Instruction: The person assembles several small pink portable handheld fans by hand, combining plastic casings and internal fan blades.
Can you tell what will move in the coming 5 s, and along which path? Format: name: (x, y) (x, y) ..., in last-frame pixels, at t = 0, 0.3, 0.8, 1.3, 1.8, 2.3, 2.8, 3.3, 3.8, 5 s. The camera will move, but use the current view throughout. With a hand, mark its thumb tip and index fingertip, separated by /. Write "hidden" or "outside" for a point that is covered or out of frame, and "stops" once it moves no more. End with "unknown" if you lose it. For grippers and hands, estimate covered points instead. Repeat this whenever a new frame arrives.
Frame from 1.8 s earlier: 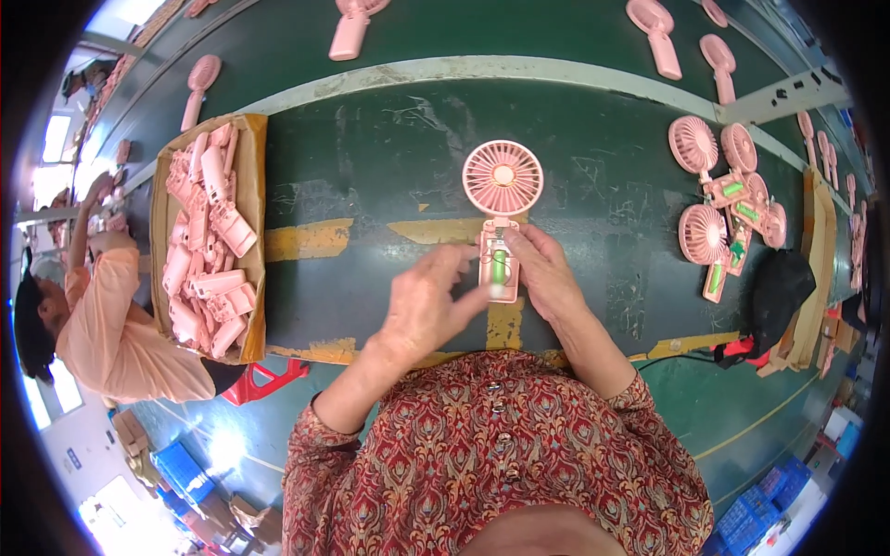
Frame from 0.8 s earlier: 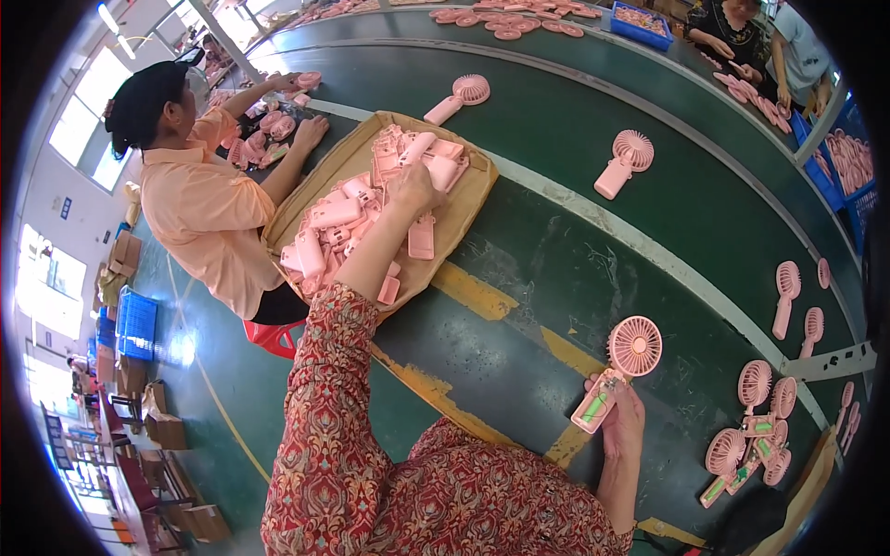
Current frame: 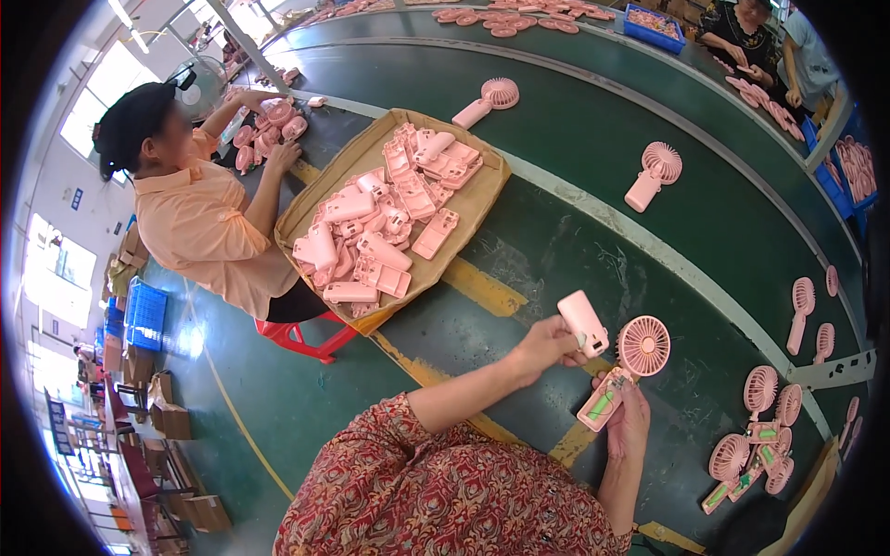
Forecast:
pink handheld fan: (627, 370) (638, 366) (648, 368) (653, 367) (659, 368) (659, 365) (654, 368) (678, 380) (675, 379) (731, 238)
pink handheld fan: (761, 406) (761, 406) (761, 406) (761, 406) (761, 406) (761, 406) (761, 406) (761, 406) (761, 406) (786, 397)
pink plastic handle cover: (583, 322) (589, 333) (587, 334) (586, 363) (610, 388) (613, 386) (614, 391) (632, 401) (634, 399) (724, 251)
left hand: (581, 338)/(585, 333) (557, 378)/(563, 359) (550, 345)/(582, 316) (564, 384)/(565, 350) (581, 412)/(596, 364) (585, 409)/(595, 365) (579, 422)/(590, 375) (597, 429)/(585, 404) (596, 427)/(590, 407) (685, 257)/(682, 224)
right hand: (630, 380)/(617, 371) (627, 381)/(615, 369) (617, 372)/(604, 364) (625, 374)/(610, 363) (620, 389)/(612, 363) (610, 394)/(610, 360) (606, 385)/(604, 367) (625, 407)/(627, 379) (623, 400)/(623, 379) (797, 404)/(796, 391)

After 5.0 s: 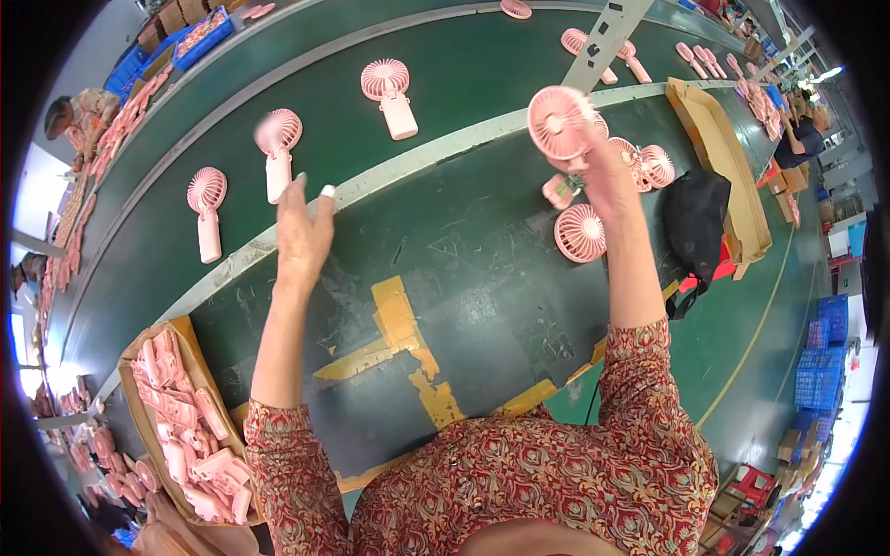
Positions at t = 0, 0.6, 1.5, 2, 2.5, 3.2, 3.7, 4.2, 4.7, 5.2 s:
pink handheld fan: (562, 140) (380, 350) (349, 395) (348, 406) (322, 399) (363, 382) (367, 375) (380, 353) stops
left hand: (327, 194)/(299, 175) (355, 346)/(355, 313) (324, 429)/(321, 399) (340, 429)/(304, 387) (298, 421)/(262, 377) (341, 370)/(311, 330) (338, 358)/(299, 332) (377, 380)/(371, 374) (383, 379)/(376, 375) (385, 377)/(380, 375)
right hand: (583, 130)/(569, 120) (425, 368)/(395, 310) (388, 373)/(365, 353) (392, 361)/(384, 344) (386, 335)/(395, 359) (402, 407)/(390, 394) (394, 381)/(393, 386) (397, 352)/(394, 366) (400, 339)/(390, 356) (404, 347)/(392, 360)

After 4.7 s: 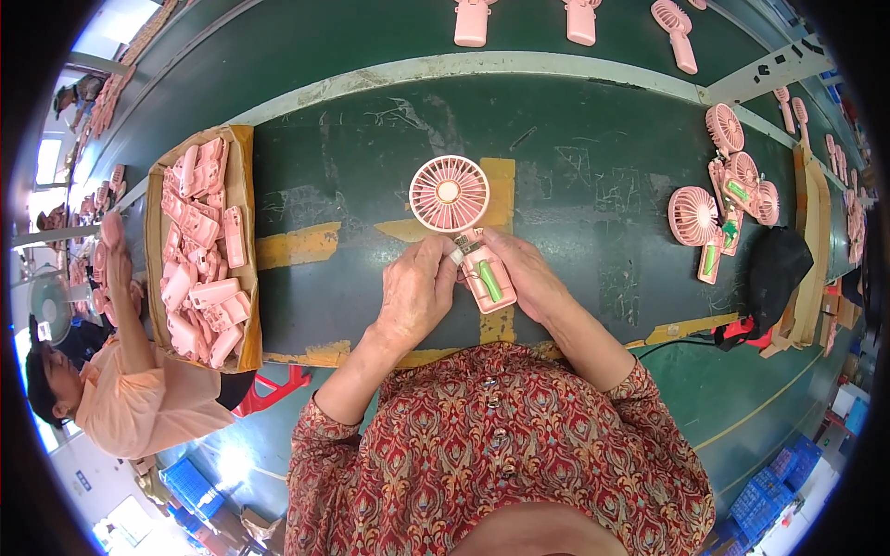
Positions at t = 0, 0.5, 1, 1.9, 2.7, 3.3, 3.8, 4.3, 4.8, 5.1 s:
pink handheld fan: (463, 229) (463, 228) (457, 230) (458, 230) (440, 236) (447, 235) (451, 220) stops
pink plastic handle cover: hidden hidden hidden hidden hidden hidden (359, 238) (411, 254) (460, 261) (458, 264)
left hand: (451, 260)/(447, 252) (453, 259)/(450, 254) (456, 270)/(469, 243) (465, 286)/(474, 252) (453, 289)/(457, 275) (219, 230)/(211, 219) (354, 254)/(349, 231) (416, 283)/(389, 265) (464, 299)/(425, 247) (465, 301)/(426, 249)
right hand: (491, 224)/(466, 240) (489, 236)/(466, 245) (486, 243)/(464, 245) (479, 263)/(464, 245) (480, 241)/(459, 245) (488, 236)/(467, 238) (480, 230)/(459, 229) (479, 236)/(459, 229) (470, 265)/(450, 231) (471, 275)/(448, 230)

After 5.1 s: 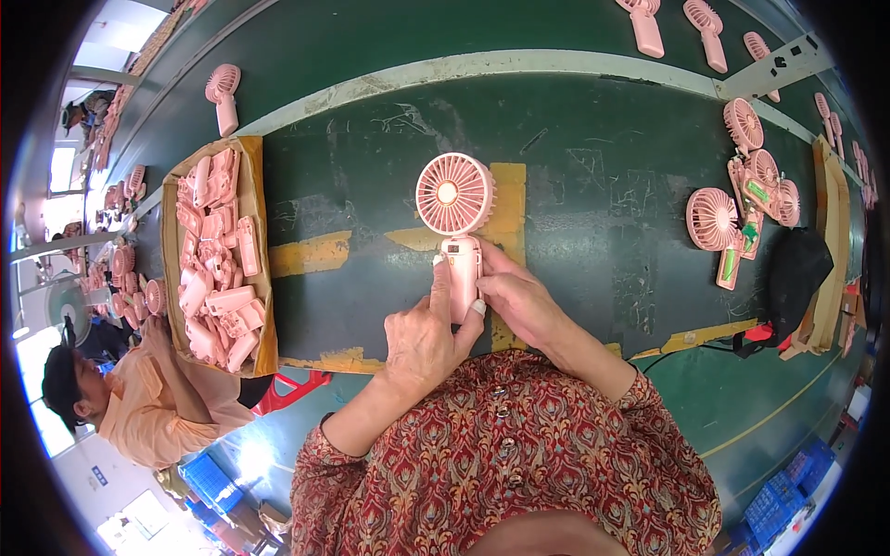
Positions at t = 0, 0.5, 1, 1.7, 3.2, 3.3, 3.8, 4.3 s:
pink handheld fan: (458, 232) (445, 241) (446, 245) (476, 246) outside stops
pink handheld fan: (716, 235) (716, 235) (716, 235) (716, 235) (722, 228) (713, 225) (486, 220) (449, 236)
pink plastic handle cover: (462, 278) (450, 285) (448, 289) (455, 293) outside stops
left hand: (475, 309)/(436, 258) (478, 316)/(436, 261) (491, 315)/(447, 268) (495, 311)/(481, 280) (561, 142)/(540, 97) (602, 203)/(582, 136) (458, 264)/(453, 230) (400, 278)/(411, 237)
right hand: (481, 284)/(458, 237) (476, 289)/(457, 241) (476, 264)/(463, 243) (494, 272)/(482, 241) (694, 216)/(749, 198) (672, 221)/(741, 191) (547, 207)/(534, 165) (547, 210)/(524, 173)

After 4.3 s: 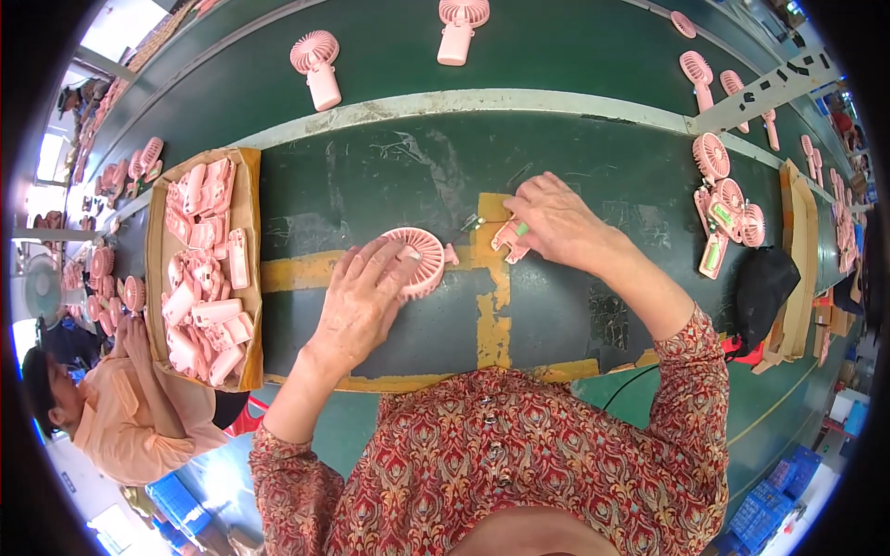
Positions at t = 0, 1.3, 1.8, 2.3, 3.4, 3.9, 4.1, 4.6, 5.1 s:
pink handheld fan: (441, 259) (442, 264) (464, 273) (472, 250) (466, 255) stops
left hand: (395, 295)/(410, 256) (415, 256)/(396, 193) (459, 248)/(440, 200) (476, 286)/(474, 258) (454, 284)/(452, 277) (453, 284)/(452, 280) (453, 285)/(452, 279) (461, 295)/(473, 270) (461, 295)/(474, 269)
right hand: (530, 237)/(511, 203) (506, 257)/(503, 289) (484, 314)/(469, 296) (480, 277)/(467, 278) (497, 248)/(466, 264) (488, 257)/(465, 268) (488, 262)/(465, 269) (482, 276)/(463, 270) (480, 278)/(462, 274)

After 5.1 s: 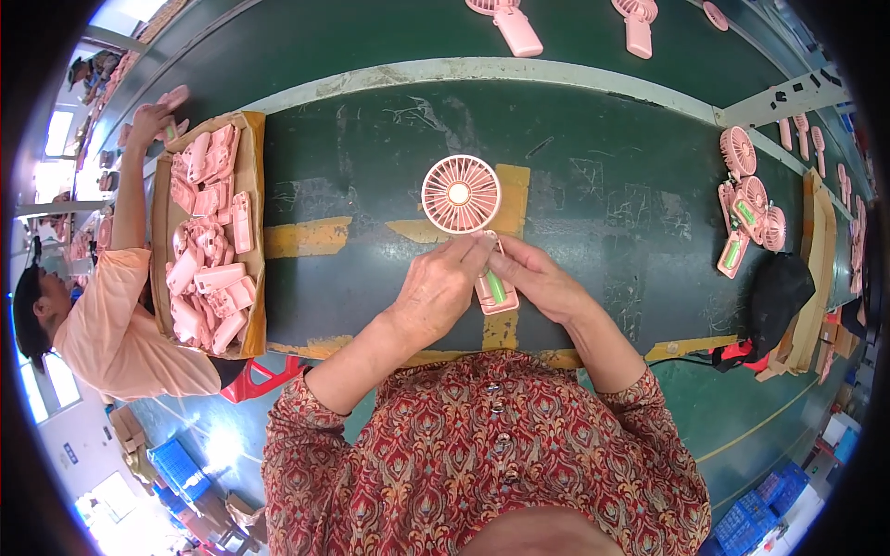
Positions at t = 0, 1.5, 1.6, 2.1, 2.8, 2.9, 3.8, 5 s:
pink handheld fan: (473, 229) (496, 220) (494, 219) (496, 216) (496, 215) (498, 216) hidden (487, 205)
pink plastic handle cover: hidden hidden hidden (371, 198) (430, 207) (431, 207) (437, 201) (420, 189)
left hand: (472, 268)/(486, 242) (243, 166)/(237, 162) (238, 170)/(233, 165) (350, 180)/(351, 175) (403, 192)/(398, 180) (405, 191)/(398, 179) (410, 184)/(403, 176) (389, 176)/(393, 160)
right hand: (492, 252)/(473, 246) (505, 234)/(486, 234) stops

